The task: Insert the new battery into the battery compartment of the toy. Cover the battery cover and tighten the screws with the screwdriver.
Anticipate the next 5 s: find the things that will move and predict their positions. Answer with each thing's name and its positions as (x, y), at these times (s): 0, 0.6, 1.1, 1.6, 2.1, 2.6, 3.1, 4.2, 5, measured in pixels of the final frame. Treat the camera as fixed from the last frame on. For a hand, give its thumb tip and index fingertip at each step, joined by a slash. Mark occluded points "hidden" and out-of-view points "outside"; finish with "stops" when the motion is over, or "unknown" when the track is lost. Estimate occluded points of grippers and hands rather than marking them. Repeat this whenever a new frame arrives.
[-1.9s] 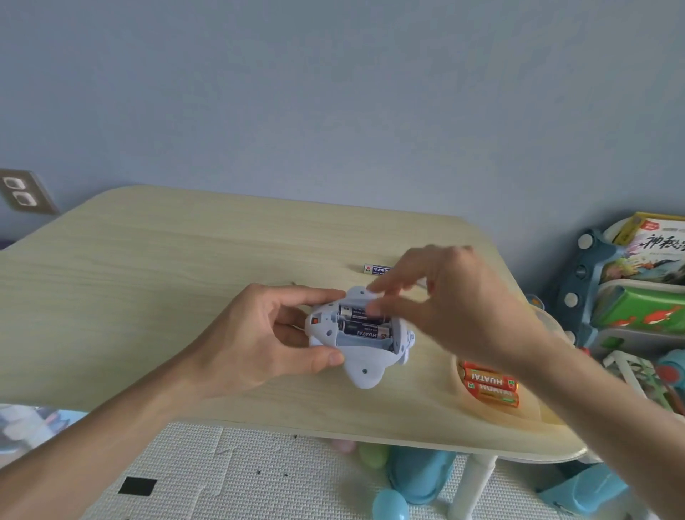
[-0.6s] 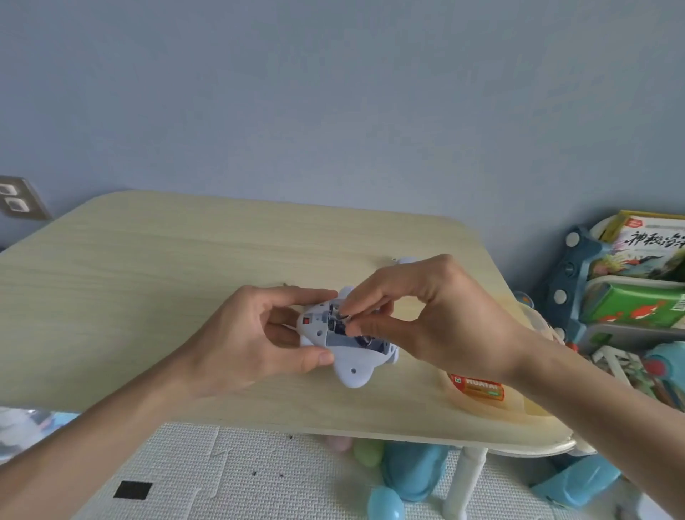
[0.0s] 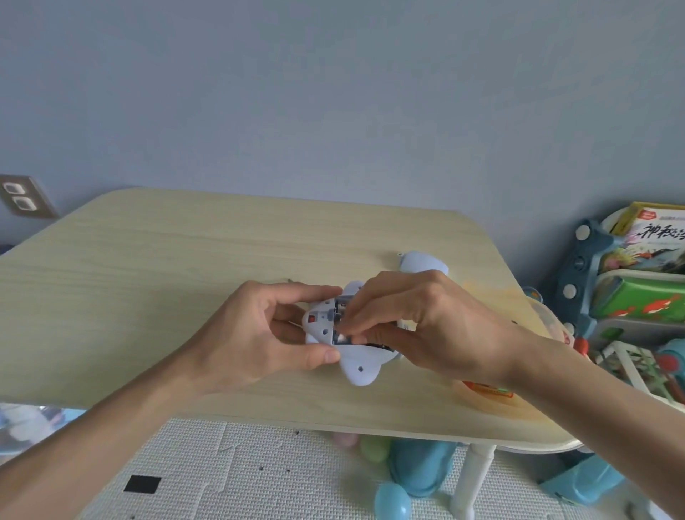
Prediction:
light blue battery cover: (424, 264) (424, 264) (425, 264) (381, 245) (359, 311) (362, 315) (360, 320) (365, 327) (365, 327)
left hand: (331, 354)/(336, 290) (329, 353)/(336, 290) (328, 353)/(339, 287) (330, 351)/(337, 288) (332, 350)/(339, 292) (332, 294)/(344, 289) (331, 314)/(335, 289) (331, 359)/(340, 290) (331, 353)/(329, 282)
right hand: (361, 328)/(347, 324) (392, 290)/(375, 281) (419, 279)/(422, 253) (390, 275)/(388, 237) (356, 338)/(357, 285) (365, 346)/(361, 293) (365, 349)/(362, 304) (326, 290)/(318, 295) (439, 289)/(417, 276)

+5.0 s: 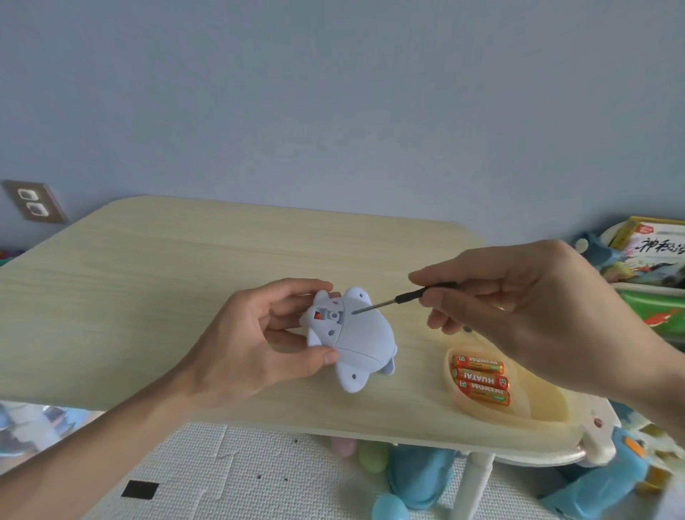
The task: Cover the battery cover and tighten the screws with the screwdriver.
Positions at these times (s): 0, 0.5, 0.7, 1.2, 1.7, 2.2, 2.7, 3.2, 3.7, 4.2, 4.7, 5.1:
light blue plastic toy: (353, 338) (357, 339) (356, 339) (354, 341) (350, 338) (350, 338) (349, 338) (347, 336) (346, 326) (349, 329) (361, 328) (406, 337)
small black screwdriver: (405, 298) (389, 298) (381, 307) (364, 313) (365, 312) (364, 305) (360, 314) (360, 322) (385, 282) (420, 260) (402, 291) (408, 291)
left hand: (331, 359)/(330, 290) (333, 359)/(332, 288) (335, 359)/(332, 286) (333, 363)/(329, 300) (331, 360)/(328, 300) (334, 356)/(330, 298) (334, 358)/(330, 299) (329, 360)/(326, 300) (329, 344)/(330, 289) (314, 350)/(327, 296) (317, 352)/(332, 296) (310, 330)/(327, 278)
right hand: (435, 297)/(414, 285) (418, 302)/(408, 291) (406, 310)/(394, 301) (366, 288)/(397, 311) (394, 296)/(392, 312) (375, 303)/(369, 300) (364, 291)/(363, 284) (367, 294)/(423, 332) (397, 256)/(421, 311) (433, 247)/(425, 255) (413, 291)/(407, 287) (437, 278)/(432, 266)

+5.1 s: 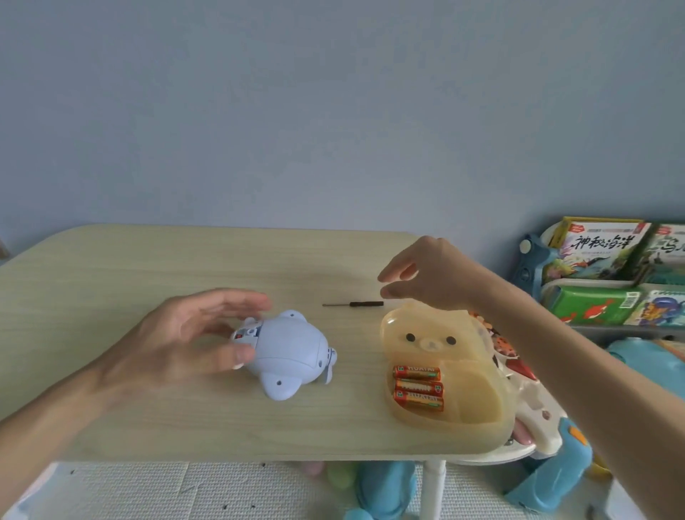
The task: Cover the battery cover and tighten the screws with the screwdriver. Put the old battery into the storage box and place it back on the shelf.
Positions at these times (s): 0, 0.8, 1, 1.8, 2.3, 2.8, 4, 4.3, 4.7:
yellow bear-face storage box: (445, 374) (442, 364) (447, 369) (442, 391) (443, 394) (446, 389) hidden hidden hidden
left hand: (246, 355)/(266, 300) (390, 315)/(398, 290) (393, 329)/(405, 304) (430, 434)/(428, 340) (439, 418)/(436, 345) (437, 421)/(419, 372) unknown
right hand: (383, 289)/(380, 278) (472, 331)/(469, 308) (488, 331)/(488, 312) (490, 437)/(460, 355) (393, 304)/(390, 285) (370, 305)/(371, 305) unknown

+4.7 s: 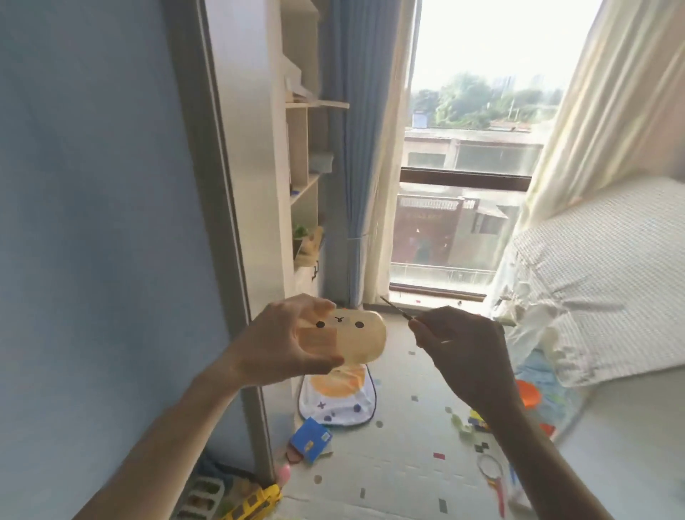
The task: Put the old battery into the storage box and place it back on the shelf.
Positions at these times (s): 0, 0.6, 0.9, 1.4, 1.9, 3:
small black screwdriver: (404, 314) (439, 219) (433, 186) (421, 160) (383, 144) (321, 165)
yellow bear-face storage box: (341, 337) (406, 233) (404, 194) (401, 171) (363, 157) (310, 175)
left hand: (344, 359)/(335, 301) (407, 242)/(402, 218) (405, 199)/(401, 184) (402, 174)/(397, 162) (367, 162)/(358, 151) (316, 177)/(303, 174)
right hand: (414, 325)/(411, 332) (443, 228)/(443, 231) (437, 192)/(436, 195) (423, 167)/(422, 168) (383, 150)/(382, 150) (314, 173)/(315, 176)

